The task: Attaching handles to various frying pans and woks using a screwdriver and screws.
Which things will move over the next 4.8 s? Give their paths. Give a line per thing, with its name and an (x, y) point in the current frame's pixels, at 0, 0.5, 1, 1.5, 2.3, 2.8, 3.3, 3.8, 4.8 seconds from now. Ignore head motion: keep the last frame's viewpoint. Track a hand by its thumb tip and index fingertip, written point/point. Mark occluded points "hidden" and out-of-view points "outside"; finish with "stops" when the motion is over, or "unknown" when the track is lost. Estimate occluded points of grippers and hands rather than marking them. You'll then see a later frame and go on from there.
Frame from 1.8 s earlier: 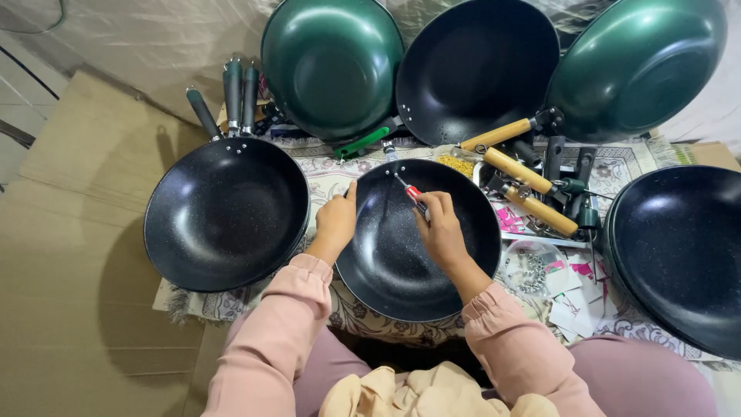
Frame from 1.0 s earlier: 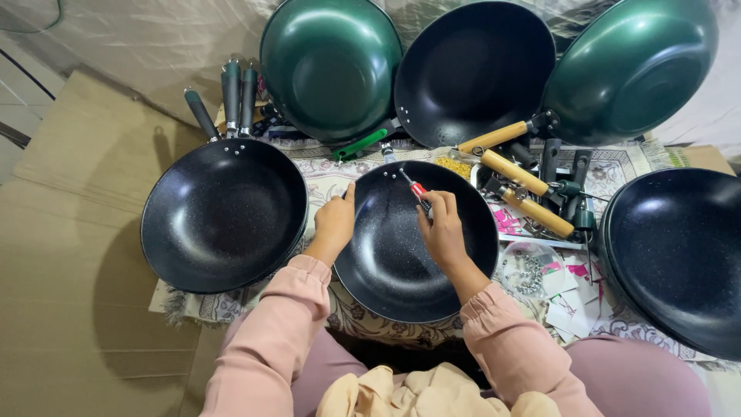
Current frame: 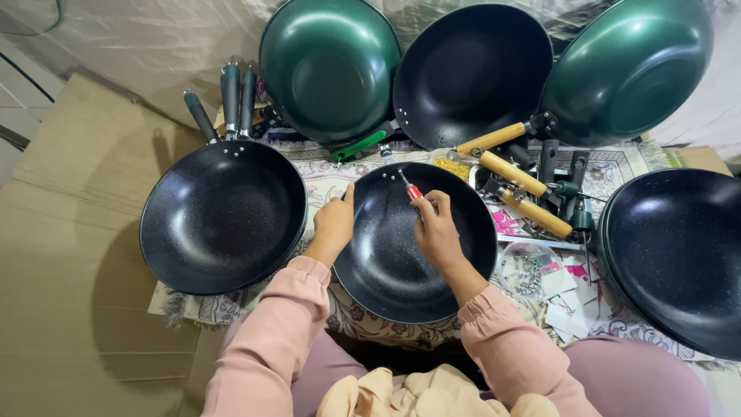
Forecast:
black speckled wok: (413, 242) (414, 243) (414, 242) (414, 244) (416, 242) (412, 238) (412, 238) (402, 241) (394, 237)
red-handled screwdriver: (416, 193) (417, 194) (418, 195) (418, 196) (423, 196) (443, 198) (490, 201) (496, 203) (488, 200)
left hand: (339, 212)/(349, 185) (339, 214)/(349, 186) (340, 213)/(348, 186) (339, 214)/(349, 185) (341, 216)/(351, 185) (435, 216)/(437, 224) (499, 220)/(481, 204) (491, 217)/(486, 203) (474, 271)/(492, 244)
right hand: (419, 215)/(414, 202) (418, 209)/(419, 193) (419, 209)/(423, 197) (412, 209)/(429, 198) (420, 209)/(430, 197) (452, 205)/(460, 196) (496, 218)/(503, 199) (501, 218)/(508, 205) (495, 212)/(488, 203)

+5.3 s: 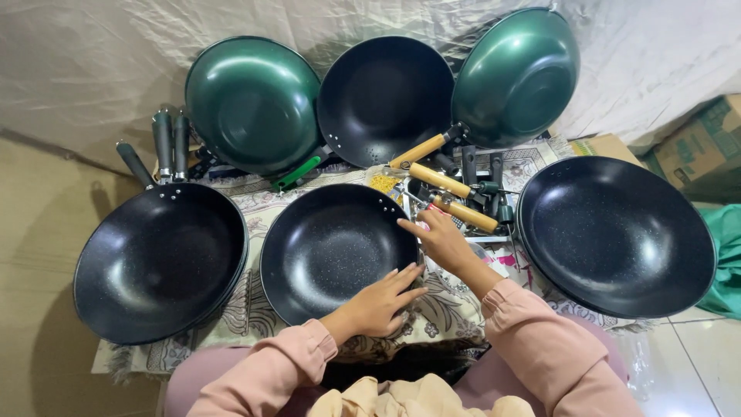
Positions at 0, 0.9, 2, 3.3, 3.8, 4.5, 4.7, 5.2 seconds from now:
black pan handle grip: hidden hidden hidden (457, 171) (428, 207) (408, 237) stops
left hand: (398, 316)/(426, 288) (394, 274)/(406, 266) (426, 196)/(434, 188) (445, 168)/(443, 167) (391, 223)/(380, 211) (383, 239)/(383, 233) (386, 240)/(387, 236) (391, 243)/(399, 241)
right hand: (419, 229)/(399, 221) (410, 278)/(411, 274) (445, 197)/(442, 188) (453, 190)/(458, 184) (442, 215)/(447, 206) (413, 241)/(441, 235) (404, 252)/(428, 238) (408, 244)/(418, 216)

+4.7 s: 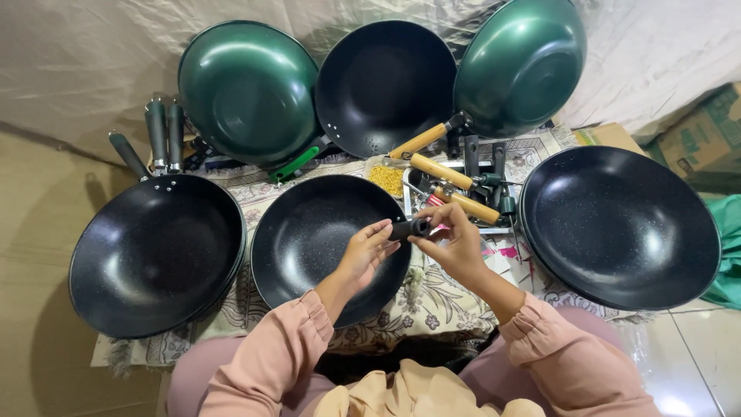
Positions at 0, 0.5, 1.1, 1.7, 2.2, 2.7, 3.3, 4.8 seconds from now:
black pan handle grip: (409, 229) (412, 230) (430, 232) (450, 216) (454, 211) (456, 214) (451, 216) (448, 215)
left hand: (389, 227)/(389, 223) (394, 230)/(402, 228) (415, 241)/(420, 228) (421, 255)/(418, 237) (425, 229)/(423, 208) (426, 230)/(422, 215) stops
right hand: (408, 238)/(433, 224) (412, 230)/(422, 202) (434, 201)/(437, 206) (439, 214)/(442, 191) (460, 221)/(446, 206) (460, 225)/(447, 208) stops

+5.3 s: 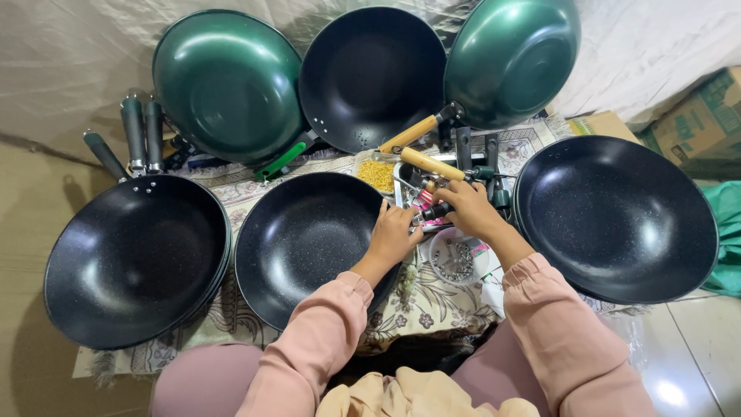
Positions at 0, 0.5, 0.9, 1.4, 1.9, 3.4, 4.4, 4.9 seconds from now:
black pan handle grip: (440, 210) (438, 211) (434, 213) (434, 215) (444, 215) (454, 214) stops
green handle end cap with long bolt: (484, 173) (484, 173) (484, 173) (484, 173) (484, 173) (474, 176) (473, 176) (477, 149)
left hand: (419, 228)/(417, 212) (419, 228)/(416, 212) (417, 228)/(415, 211) (422, 231)/(417, 209) (423, 231)/(414, 213) (461, 182)/(461, 173) (467, 183)/(464, 183) (461, 185)/(463, 179)
right hand: (446, 221)/(435, 202) (444, 218)/(433, 204) (440, 220)/(429, 207) (432, 229)/(430, 203) (468, 225)/(460, 205) (477, 190)/(479, 166) (481, 180)/(471, 176) (473, 160)/(469, 159)

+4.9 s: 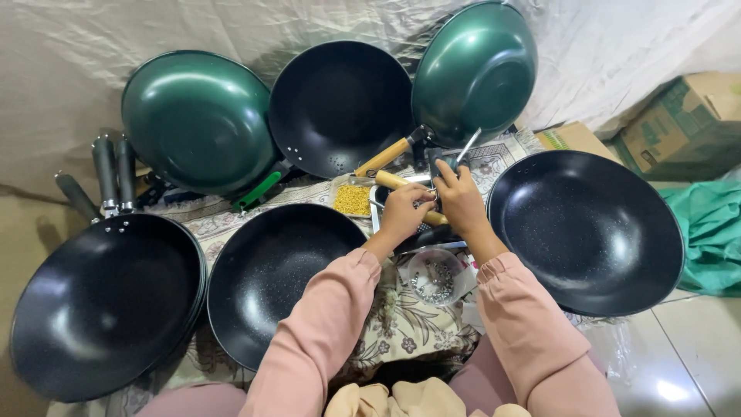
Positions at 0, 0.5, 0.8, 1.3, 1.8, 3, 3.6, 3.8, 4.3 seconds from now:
black pan handle grip: (433, 236) (433, 236) (433, 236) (433, 236) (433, 236) (433, 236) (418, 240) (418, 240) (413, 228)
green handle end cap with long bolt: (445, 171) (382, 205) (347, 251) (332, 246) (361, 244) (451, 202) (502, 187) (508, 188) (518, 185)
left hand: (433, 206)/(434, 200) (353, 216)/(362, 205) (335, 231)/(346, 227) (304, 226)/(310, 227) (326, 234)/(332, 232) (432, 213)/(431, 204) (414, 261)/(398, 245) (410, 255)/(389, 250) (408, 245)/(386, 244)
right hand: (441, 182)/(438, 181) (389, 226)/(380, 227) (357, 265)/(346, 270) (363, 280)/(354, 247) (383, 239)/(376, 232) (468, 184)/(461, 182) (524, 170)/(513, 171) (530, 172)/(519, 172) (541, 170)/(529, 170)

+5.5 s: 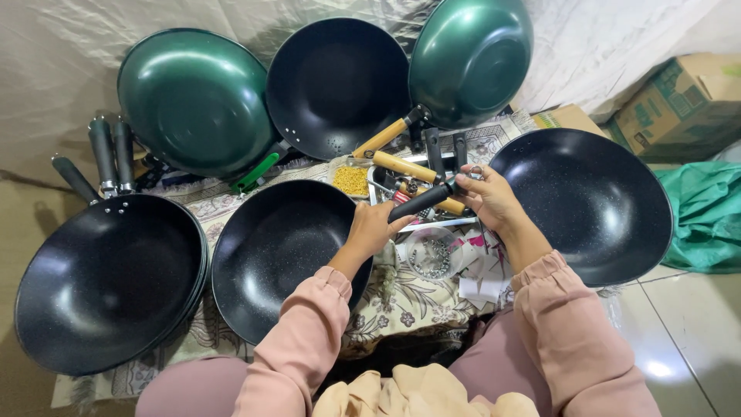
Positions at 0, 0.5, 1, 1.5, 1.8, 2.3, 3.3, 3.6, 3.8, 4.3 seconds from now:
left hand: (417, 219)/(392, 219) (415, 219)/(391, 220) (415, 219)/(391, 219) (412, 213)/(394, 211) (441, 213)/(426, 190) (450, 202)/(438, 191) stops
right hand: (458, 174)/(465, 166) (449, 190)/(462, 163) (450, 189)/(463, 163) (447, 190)/(462, 168) (444, 189)/(460, 165) (468, 188)/(457, 177) (474, 196)/(473, 180) (467, 184)/(469, 179) (467, 183)/(467, 174) (469, 189)/(470, 183)

